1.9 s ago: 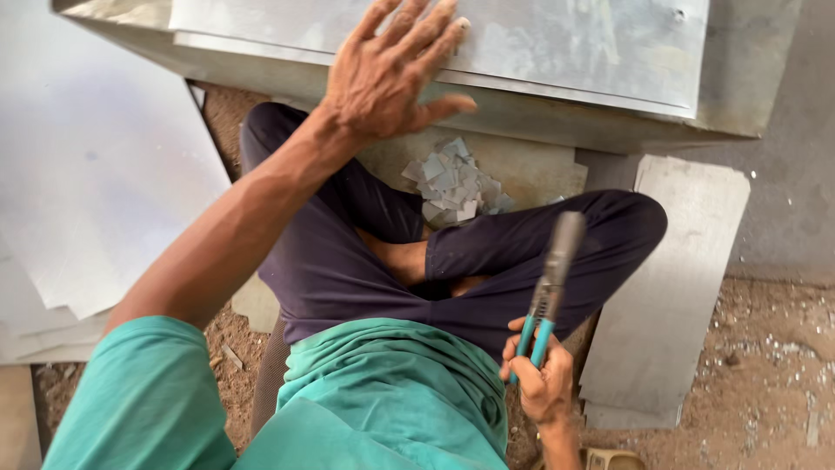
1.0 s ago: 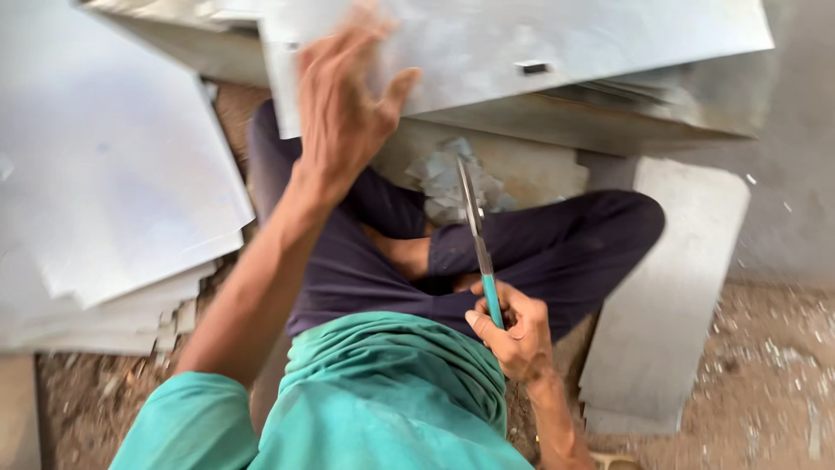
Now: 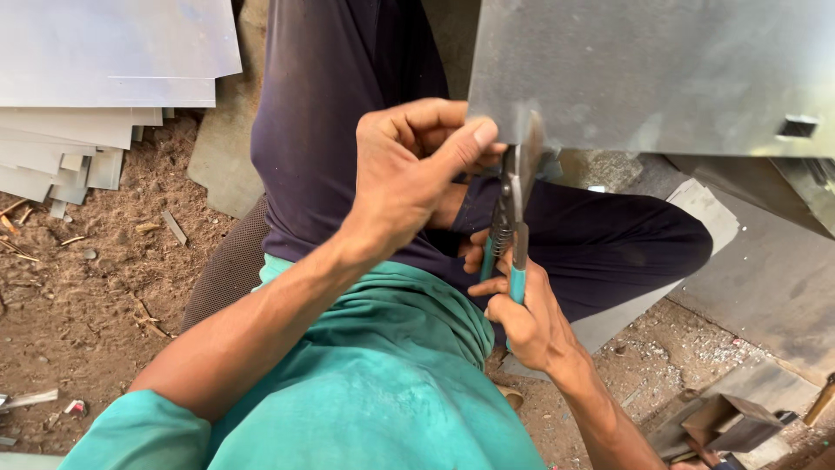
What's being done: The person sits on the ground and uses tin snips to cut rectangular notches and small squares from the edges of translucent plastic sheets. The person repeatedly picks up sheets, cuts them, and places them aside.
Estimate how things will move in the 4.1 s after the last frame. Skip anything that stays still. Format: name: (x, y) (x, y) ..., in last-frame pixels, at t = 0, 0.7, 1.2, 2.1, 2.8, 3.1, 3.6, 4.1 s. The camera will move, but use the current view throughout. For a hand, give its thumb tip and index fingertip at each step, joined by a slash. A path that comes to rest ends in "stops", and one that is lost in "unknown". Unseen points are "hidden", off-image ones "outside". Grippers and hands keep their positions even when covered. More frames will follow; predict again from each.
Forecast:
tin snips with teal handles: (511, 215) (523, 212) (589, 281) (585, 261) (539, 276) (512, 253) (517, 230) (546, 243)
grey sheet with hole and slot: (652, 73) (637, 81) (523, 110) (543, 143) (576, 159) (650, 172) (632, 163) (661, 186)
left hand: (486, 133)/(492, 126) (490, 121)/(485, 134) (584, 200)/(574, 200) (643, 217)/(632, 204) (500, 154)/(501, 136) (502, 172)/(507, 160) (498, 173)/(501, 165) (595, 97)/(577, 106)
right hand: (499, 307)/(477, 243) (510, 285)/(501, 277) (548, 339)/(542, 281) (556, 307)/(554, 301) (512, 335)/(500, 321) (499, 337)/(475, 278) (508, 313)/(488, 271) (542, 323)/(519, 298)

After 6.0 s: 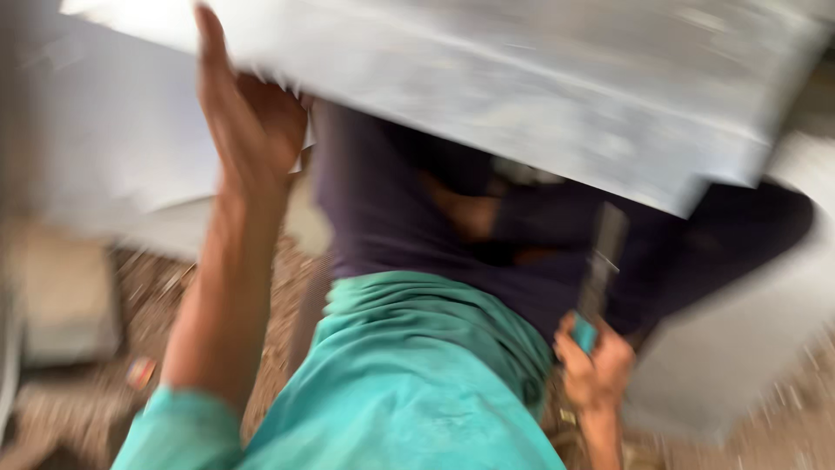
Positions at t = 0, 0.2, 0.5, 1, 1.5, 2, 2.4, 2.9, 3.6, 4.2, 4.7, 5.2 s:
tin snips with teal handles: (599, 277) (565, 261) (507, 227) (482, 205) (495, 205) (587, 274) (578, 264) (583, 254) (564, 293) (480, 218) (492, 206) (498, 201)
grey sheet with hole and slot: (509, 78) (533, 26) (563, 23) (523, 48) (522, 58) (483, 105) (456, 110) (461, 121) (461, 113) (571, 94) stops
left hand: (231, 35)/(283, 33) outside (422, 113)/(441, 118) (410, 132)/(422, 128) (413, 100)/(415, 114) (545, 169)/(544, 182) (590, 191)/(595, 182) (595, 181)/(599, 172) (369, 87)/(385, 78) (439, 121)/(442, 114) (451, 125)/(453, 123) (448, 126)/(450, 126)
right hand: (562, 327)/(562, 322) (540, 315)/(537, 313) (502, 310)/(493, 299) (471, 285)/(462, 244) (489, 278)/(486, 278) (535, 333)/(539, 286) (522, 322)/(531, 275) (531, 306)/(528, 296) (541, 336)/(536, 332) (455, 300)/(446, 253) (461, 286)/(457, 237) (476, 279)/(466, 270)

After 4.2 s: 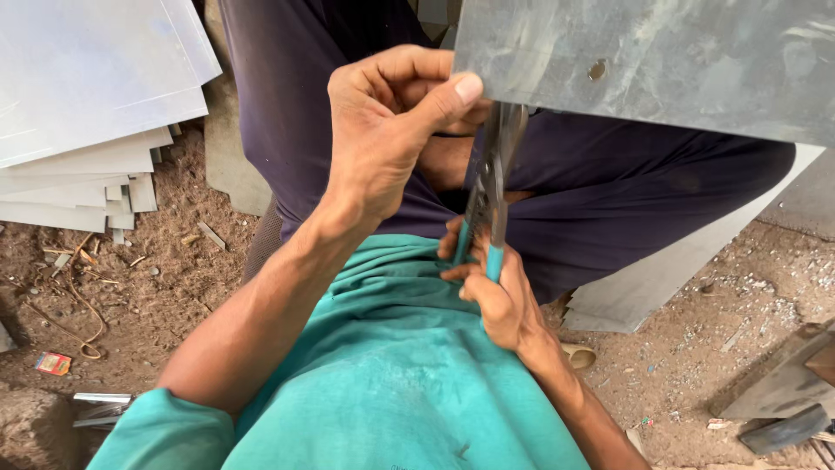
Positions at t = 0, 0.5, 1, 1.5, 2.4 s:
tin snips with teal handles: (488, 193) (507, 181) (511, 173) (538, 229) (581, 194)
grey sheet with hole and slot: (650, 63) (643, 52) (644, 56) (586, 75) (447, 29)
left hand: (466, 89)/(467, 77) (483, 94)/(480, 89) (480, 97)/(477, 93) (512, 52)/(487, 98) (609, 135)/(602, 123)
right hand: (471, 288)/(448, 232) (482, 277)/(465, 217) (495, 266)/(479, 253) (526, 292)/(510, 250) (531, 260)/(520, 247)

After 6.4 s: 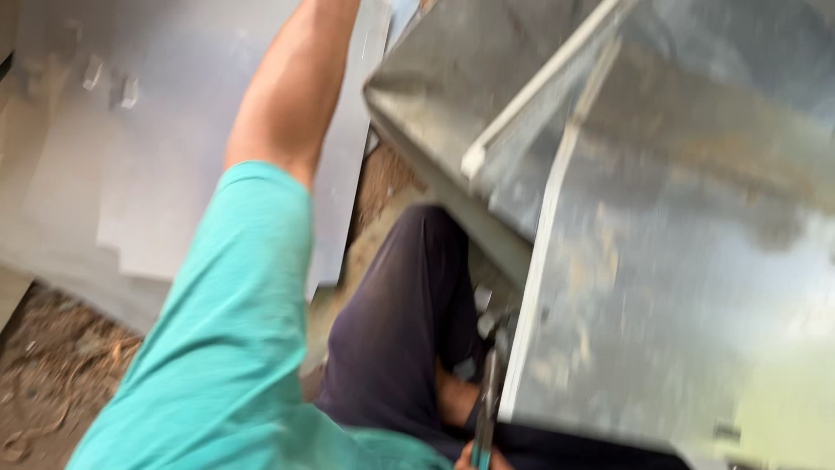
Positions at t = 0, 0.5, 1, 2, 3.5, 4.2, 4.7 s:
tin snips with teal handles: (488, 407) hidden hidden (530, 445) (504, 379) (548, 451) (560, 457)
grey sheet with hole and slot: (176, 137) (81, 156) (239, 230) stops
stained grey sheet with white edge strip: (685, 281) (685, 281) (685, 281) (655, 282) (601, 301) (481, 290) (499, 283)
left hand: (382, 48)/(380, 59) (341, 4)/(341, 11) (282, 43)/(282, 43) (494, 303)/(503, 300) (510, 246)/(499, 270) (574, 395)/(574, 388) (596, 385)/(593, 382)

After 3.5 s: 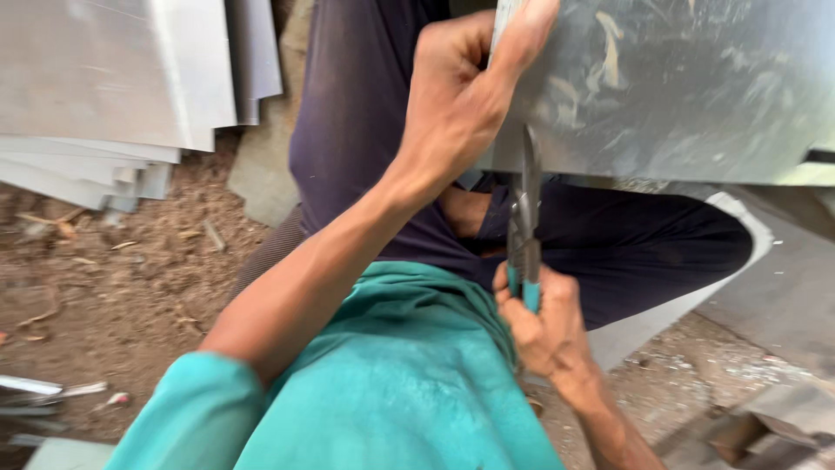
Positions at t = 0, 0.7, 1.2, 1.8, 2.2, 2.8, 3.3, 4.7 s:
tin snips with teal handles: (524, 225) (575, 279) (587, 279) (562, 293) (522, 249) (531, 228) (560, 295) (576, 294)
stained grey sheet with white edge strip: (672, 89) (478, 106) (508, 94) (707, 52) (722, 121) (680, 123) (612, 124) (455, 73)
left hand: (542, 32)/(517, 81) (613, 225)/(611, 212) (652, 216)/(643, 208) (455, 38)/(478, 70) (517, 156)/(518, 142) (520, 163)/(519, 160) (613, 127)/(575, 160) (677, 217)/(642, 208)
right hand: (514, 302)/(506, 292) (529, 335)/(530, 287) (569, 318)/(578, 305) (536, 340)/(530, 338) (504, 338)/(483, 290) (516, 310)/(500, 289) (538, 345)/(518, 304) (553, 330)/(547, 322)

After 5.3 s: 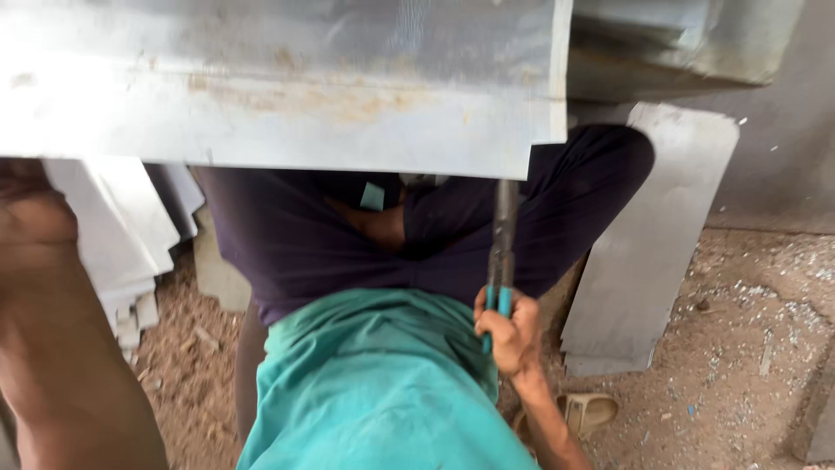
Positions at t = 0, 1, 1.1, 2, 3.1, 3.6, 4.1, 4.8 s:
tin snips with teal handles: (501, 261) (389, 215) (391, 215) (506, 239) (538, 249) (463, 249) (385, 226) (455, 255)
stained grey sheet with white edge strip: (287, 81) (331, 47) (329, 51) (306, 126) (326, 143) (414, 105) (385, 97) (408, 110)
left hand: (22, 132)/(49, 127) (275, 172)/(290, 162) (275, 173)/(290, 164) (453, 155)/(463, 153) (477, 196)/(472, 189) (259, 159)/(269, 160) (306, 170)/(310, 165) (328, 104)/(349, 153)
right hand: (482, 314)/(474, 311) (401, 302)/(385, 261) (406, 299)/(392, 267) (480, 312)/(473, 264) (505, 293)/(507, 289) (465, 315)/(457, 305) (393, 305)/(375, 263) (454, 315)/(437, 285)

